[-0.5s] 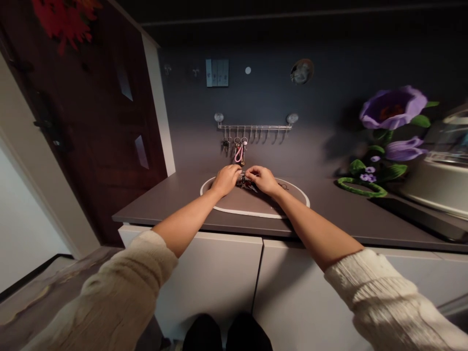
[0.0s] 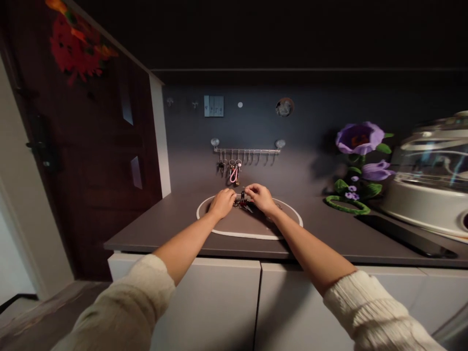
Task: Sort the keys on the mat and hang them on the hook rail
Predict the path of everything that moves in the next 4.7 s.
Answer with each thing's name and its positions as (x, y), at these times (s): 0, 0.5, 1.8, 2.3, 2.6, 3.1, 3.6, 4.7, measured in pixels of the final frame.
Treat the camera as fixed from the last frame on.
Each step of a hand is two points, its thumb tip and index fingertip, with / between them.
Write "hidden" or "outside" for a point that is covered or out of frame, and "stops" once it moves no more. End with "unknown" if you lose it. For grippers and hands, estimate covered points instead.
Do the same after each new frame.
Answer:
black-headed key bunch: (244, 197) (249, 171) (246, 165) (245, 168) stops
right hand: (246, 190)/(245, 191) (252, 168)/(250, 170) (246, 160)/(245, 161) (245, 163)/(244, 164) (246, 165)/(244, 166) (250, 173)/(250, 173) (248, 191)/(246, 193) (242, 197)/(240, 197)

